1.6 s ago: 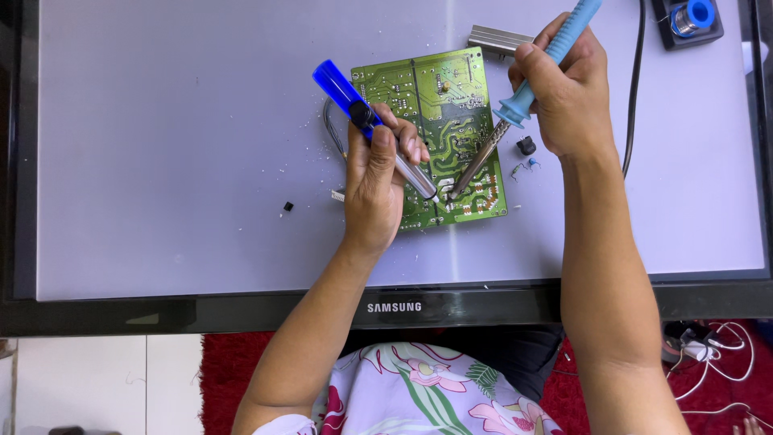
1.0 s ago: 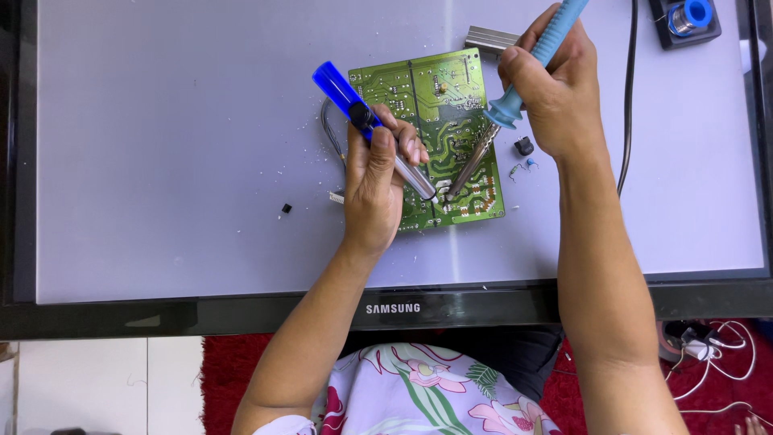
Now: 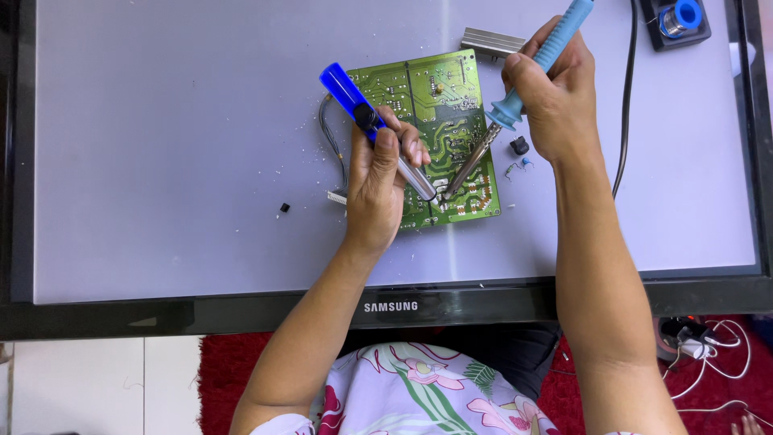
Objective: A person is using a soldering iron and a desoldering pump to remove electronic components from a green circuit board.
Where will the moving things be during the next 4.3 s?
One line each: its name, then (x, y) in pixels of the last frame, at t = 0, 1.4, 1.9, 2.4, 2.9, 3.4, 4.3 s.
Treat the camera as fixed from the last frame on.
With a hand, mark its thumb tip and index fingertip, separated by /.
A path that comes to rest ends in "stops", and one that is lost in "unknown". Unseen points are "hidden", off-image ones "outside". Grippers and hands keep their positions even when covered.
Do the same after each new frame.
light blue soldering iron: (510, 106) (516, 109) (519, 110) (525, 116) (527, 117) (532, 124) (532, 122)
blue and silver desoldering pump: (380, 134) (368, 136) (340, 152) (355, 137) (378, 143) (375, 143) (386, 146)
left hand: (388, 135)/(399, 127) (371, 130)/(382, 122) (289, 132)/(348, 169) (331, 122)/(365, 131) (387, 137)/(393, 128) (385, 136)/(391, 129) (395, 145)/(403, 136)
right hand: (512, 59)/(529, 62) (521, 66)/(535, 65) (525, 65)/(539, 67) (537, 71)/(549, 73) (538, 70)/(554, 75) (540, 72)/(560, 79) (548, 77)/(563, 83)

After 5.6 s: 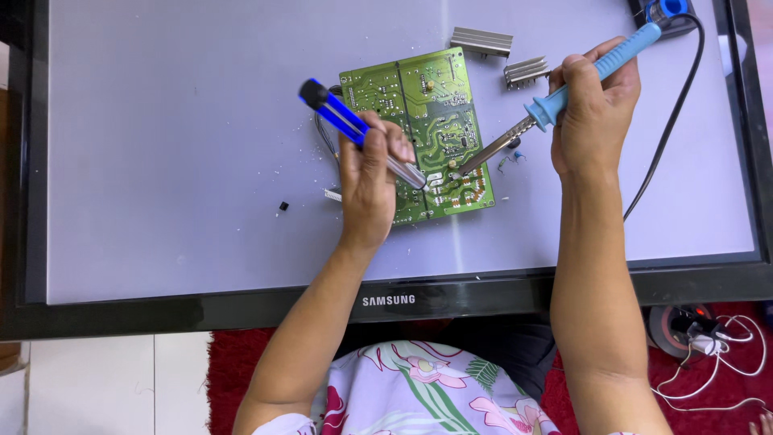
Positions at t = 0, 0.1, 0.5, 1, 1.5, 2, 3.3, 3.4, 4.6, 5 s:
light blue soldering iron: (547, 108) (542, 109) (524, 119) stops
blue and silver desoldering pump: (366, 137) (346, 131) (343, 135) (353, 137) (364, 139) (368, 141) (350, 146) (313, 155) (368, 139) (370, 140)
left hand: (375, 136)/(387, 126) (348, 128)/(361, 122) (347, 129)/(359, 125) (358, 132)/(369, 126) (370, 135)/(381, 127) (377, 137)/(385, 129) (325, 144)/(362, 158) (247, 157)/(321, 176) (374, 135)/(385, 134) (379, 136)/(387, 133)
right hand: (570, 62)/(588, 71) (563, 67)/(580, 73) (541, 69)/(558, 78) (535, 70)/(554, 78) (523, 73)/(545, 71) (528, 73)/(550, 68) (530, 75)/(551, 75) stops

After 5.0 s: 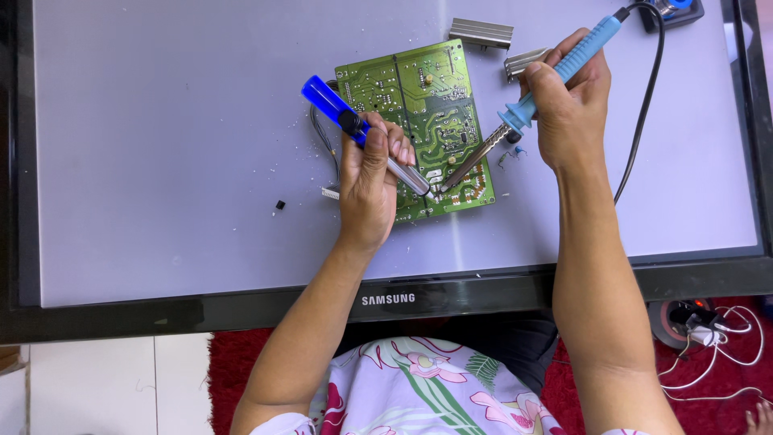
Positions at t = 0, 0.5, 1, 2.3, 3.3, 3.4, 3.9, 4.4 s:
light blue soldering iron: (521, 111) (522, 115) (522, 114) (560, 92) (518, 117) (519, 117) (500, 113) (546, 120)
blue and silver desoldering pump: (368, 138) (367, 138) (374, 140) (281, 125) (323, 139) (324, 139) (327, 124) (327, 127)
left hand: (377, 133)/(386, 130) (377, 134)/(384, 131) (385, 138)/(393, 131) (266, 113)/(284, 116) (323, 102)/(326, 106) (322, 101)/(327, 107) (323, 88)/(328, 93) (307, 108)/(325, 104)
right hand: (534, 70)/(552, 69) (534, 68)/(555, 70) (540, 69)/(551, 72) (587, 46)/(607, 66) (558, 95)/(546, 111) (560, 94)/(548, 110) (539, 86)/(530, 106) (589, 69)/(589, 87)

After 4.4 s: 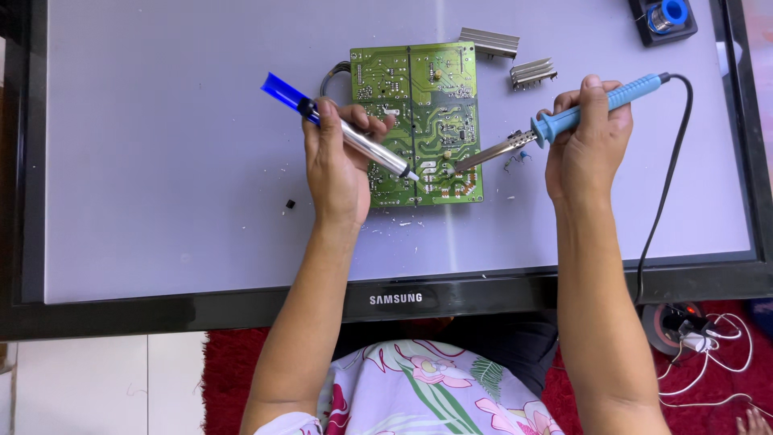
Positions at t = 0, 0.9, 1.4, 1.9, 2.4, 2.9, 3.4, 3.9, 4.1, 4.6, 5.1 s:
light blue soldering iron: (551, 127) (537, 124) (538, 126) (539, 128) (540, 130) (531, 132) (536, 134) (544, 150) (539, 134) (539, 132) (543, 139)
blue and silver desoldering pump: (342, 128) (355, 141) (355, 142) (354, 142) (354, 142) (354, 141) (354, 141) (355, 141) (355, 140) (338, 132) (345, 130)
left hand: (324, 109)/(340, 106) (340, 117)/(350, 120) (340, 118)/(350, 120) (342, 118)/(352, 119) (343, 118)/(351, 121) (343, 118)/(351, 118) (344, 118)/(352, 118) (345, 118)/(351, 118) (344, 117)/(353, 117) (329, 115)/(336, 109) (345, 125)/(357, 112)
right hand: (593, 79)/(593, 96) (569, 74)/(574, 93) (572, 76)/(577, 94) (575, 76)/(578, 94) (572, 77)/(582, 95) (553, 78)/(575, 90) (556, 87)/(579, 97) (567, 107)/(588, 119) (562, 91)/(580, 100) (560, 91)/(578, 102) (566, 102)/(582, 112)

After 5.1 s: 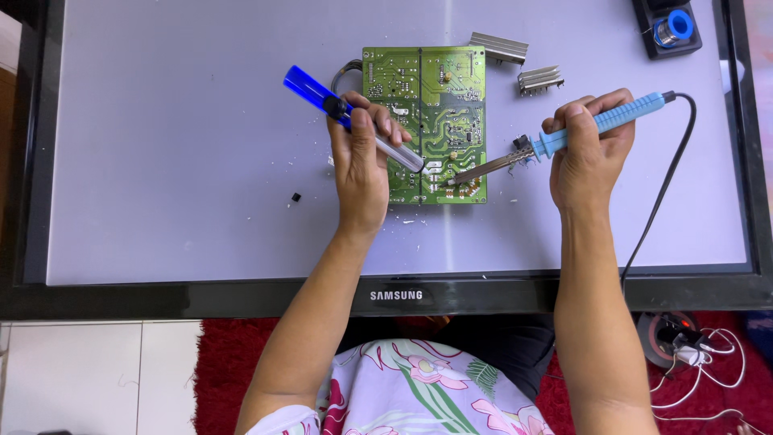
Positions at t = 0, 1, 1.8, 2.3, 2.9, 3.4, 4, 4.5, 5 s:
light blue soldering iron: (550, 143) (552, 147) (543, 133) (538, 125) (503, 91) (548, 136) (550, 145) stops
blue and silver desoldering pump: (358, 123) (376, 131) stops
left hand: (359, 118)/(370, 107) (388, 127)/(394, 118) (391, 130)/(397, 124) stops
right hand: (574, 107)/(590, 117) (577, 105)/(593, 118) (562, 95)/(577, 102) (556, 86)/(570, 95) (498, 43)/(517, 46) (583, 94)/(595, 108) (584, 111)/(593, 121) stops

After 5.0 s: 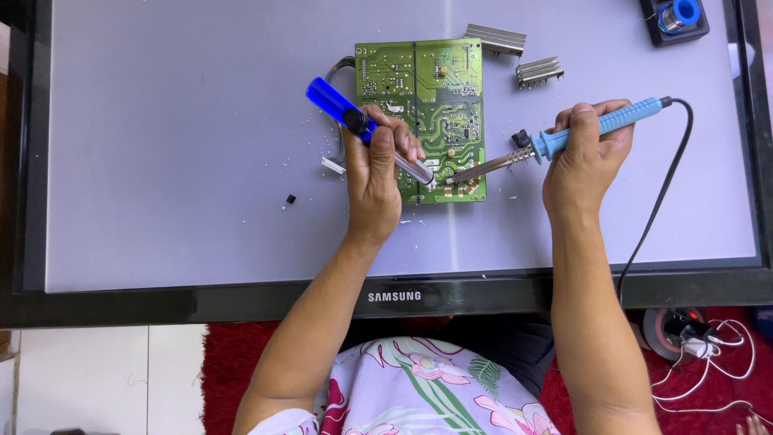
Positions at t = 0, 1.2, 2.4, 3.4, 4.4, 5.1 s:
light blue soldering iron: (551, 144) (553, 145) (579, 141) (558, 138) (553, 139) (542, 110)
blue and silver desoldering pump: (372, 133) (372, 133) (328, 124) (310, 117) (347, 128) (349, 134)
left hand: (383, 129)/(390, 125) (385, 131)/(392, 124) (265, 133)/(336, 129) (306, 99)/(304, 92) (343, 105)/(344, 105) (348, 110)/(349, 112)
right hand: (585, 105)/(593, 119) (588, 106)/(598, 117) (627, 104)/(628, 126) (609, 93)/(605, 119) (598, 93)/(600, 119) (546, 86)/(580, 75)

